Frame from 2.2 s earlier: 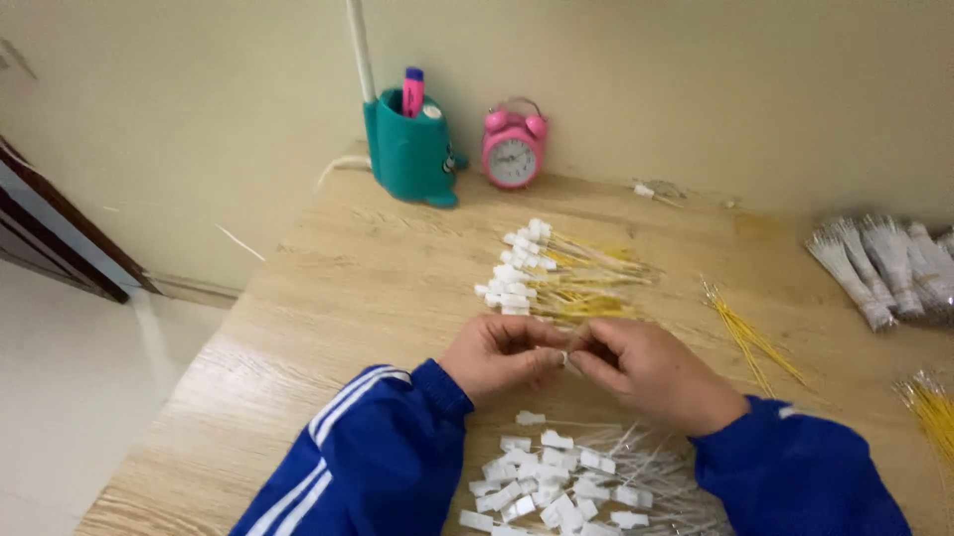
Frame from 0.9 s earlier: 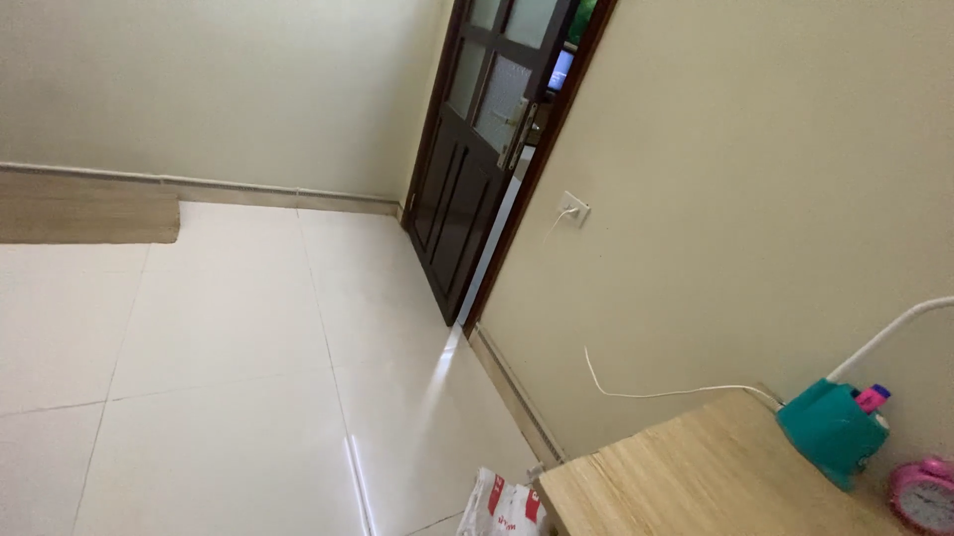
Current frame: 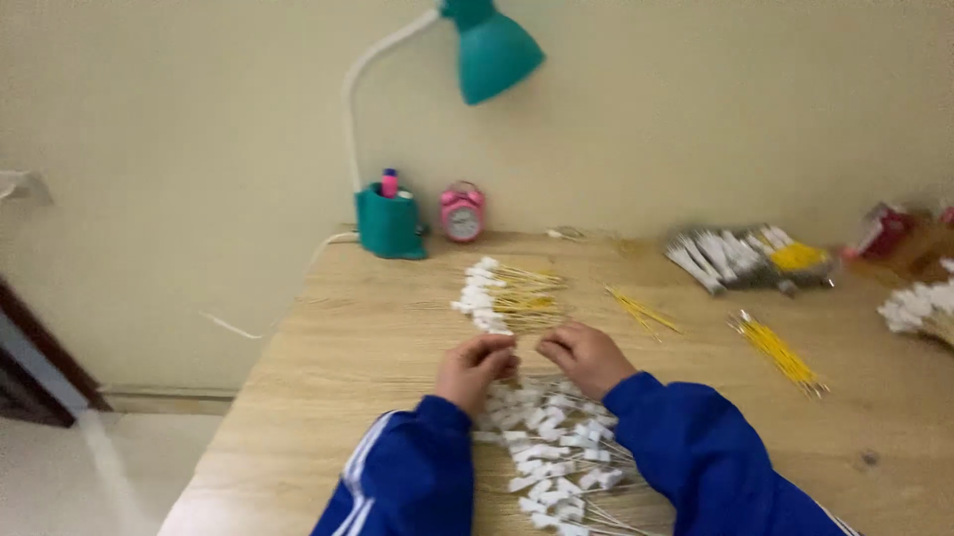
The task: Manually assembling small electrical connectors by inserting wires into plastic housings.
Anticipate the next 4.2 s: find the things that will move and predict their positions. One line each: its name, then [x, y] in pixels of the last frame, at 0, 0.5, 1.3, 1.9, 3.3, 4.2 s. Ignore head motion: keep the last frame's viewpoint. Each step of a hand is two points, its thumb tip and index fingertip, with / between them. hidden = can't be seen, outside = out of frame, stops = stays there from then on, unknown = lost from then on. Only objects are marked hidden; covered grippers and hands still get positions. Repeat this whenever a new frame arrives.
white plastic connector with white lead: [505, 341] [462, 342] [456, 341] [458, 340] [466, 349] [470, 355]
thin yellow wire: hidden hidden hidden [562, 275] [497, 345] [497, 351]
left hand: [508, 354]/[513, 341] [459, 350]/[464, 333] [449, 346]/[456, 332] [453, 346]/[459, 326] [461, 350]/[465, 339] [464, 356]/[470, 335]
right hand: [534, 344]/[539, 345] [632, 276]/[637, 269] [625, 270]/[627, 278] [560, 274]/[565, 267] [498, 346]/[500, 347] [496, 352]/[505, 354]

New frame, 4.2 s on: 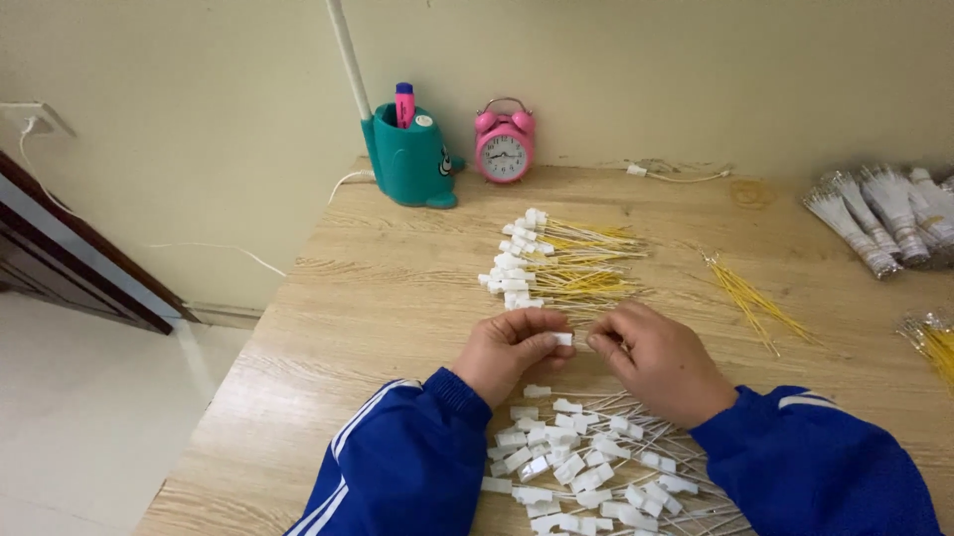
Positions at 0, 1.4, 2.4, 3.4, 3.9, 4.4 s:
white plastic connector with white lead: [562, 339] [564, 340] [543, 326] hidden hidden hidden
white plastic connector with white lead: [537, 392] [537, 392] [537, 392] [545, 321] stops
thin yellow wire: [590, 339] [589, 341] [603, 320] hidden hidden hidden
left hand: [556, 339]/[564, 320] [559, 340]/[565, 320] [523, 313]/[533, 295] [535, 327]/[540, 314] [540, 326]/[542, 309] [544, 326]/[550, 310]
right hand: [593, 340]/[601, 344] [582, 334]/[592, 342] [585, 390]/[595, 387] [619, 337]/[622, 334] [711, 270]/[716, 267] [718, 273]/[726, 274]

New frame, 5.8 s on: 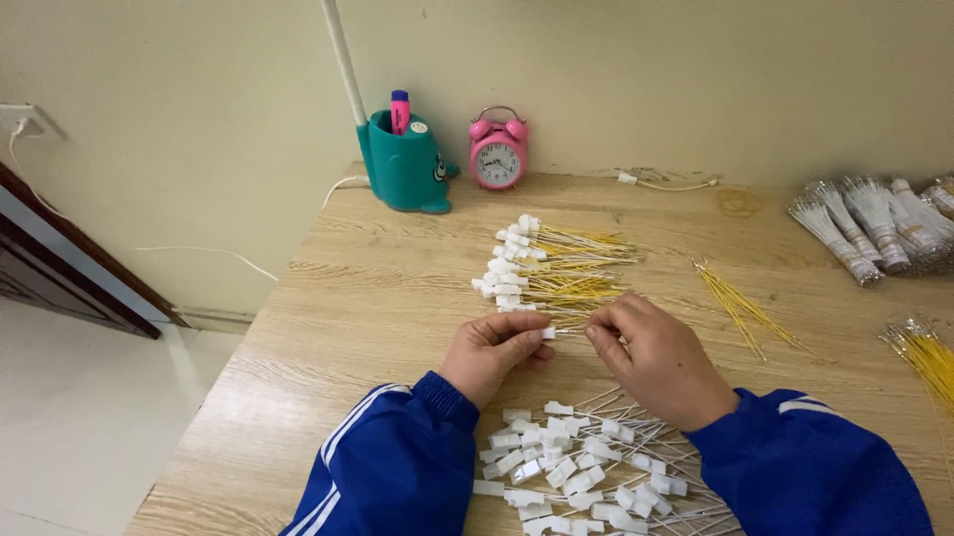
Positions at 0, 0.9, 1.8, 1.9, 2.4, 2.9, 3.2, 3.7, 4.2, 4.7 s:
white plastic connector with white lead: [617, 430] [617, 430] [617, 430] [617, 430] [617, 430] [617, 430] [617, 430] [611, 416] [635, 346] [588, 315]
left hand: [540, 335]/[546, 319] [544, 339]/[549, 323] [545, 342]/[552, 327] [546, 343]/[553, 328] [546, 345]/[552, 331] [540, 332]/[546, 319] [512, 318]/[521, 305] [509, 313]/[517, 300] [545, 342]/[558, 332] [544, 331]/[559, 315]
right hand: [592, 330]/[593, 334] [576, 337]/[580, 337] [580, 336]/[586, 341] [580, 335]/[587, 342] [578, 338]/[586, 346] [577, 333]/[585, 334] [600, 407]/[614, 402] [617, 432]/[631, 419] [644, 365]/[649, 366] [593, 322]/[591, 317]

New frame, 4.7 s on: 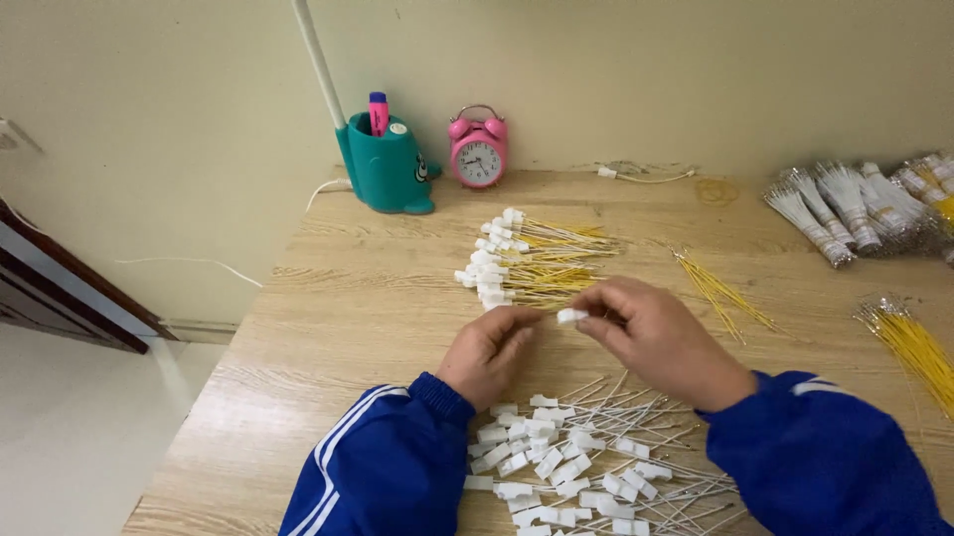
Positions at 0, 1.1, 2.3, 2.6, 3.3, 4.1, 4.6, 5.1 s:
white plastic connector with white lead: [569, 316] [530, 330] [533, 333] [531, 333] [532, 333] [536, 336] stops
thin yellow wire: hidden [697, 274] [570, 323] [581, 325] [580, 330] stops
right hand: [575, 323]/[574, 317] [697, 270]/[702, 282] [557, 326]/[548, 315] [558, 331]/[552, 323] [561, 332]/[556, 328] [558, 333]/[555, 326] [558, 336]/[560, 336] [557, 333]/[555, 337]

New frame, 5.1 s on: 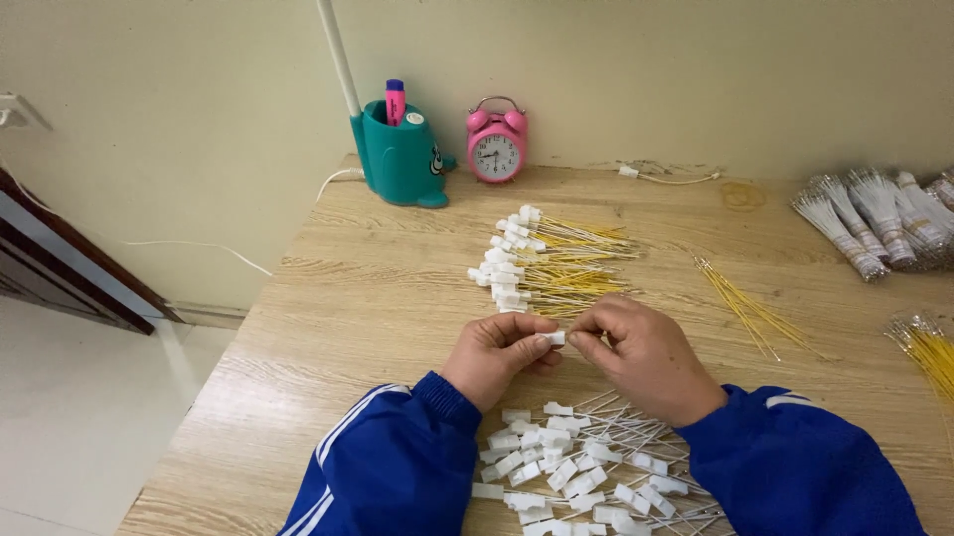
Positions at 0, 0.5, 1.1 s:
white plastic connector with white lead: [553, 338] [553, 338] [515, 317]
thin yellow wire: [595, 337] [592, 334] [581, 313]
left hand: [549, 341]/[553, 326] [547, 341]/[553, 326] [500, 302]/[499, 287]
right hand: [575, 333]/[573, 337] [574, 330]/[572, 334] [577, 411]/[593, 407]

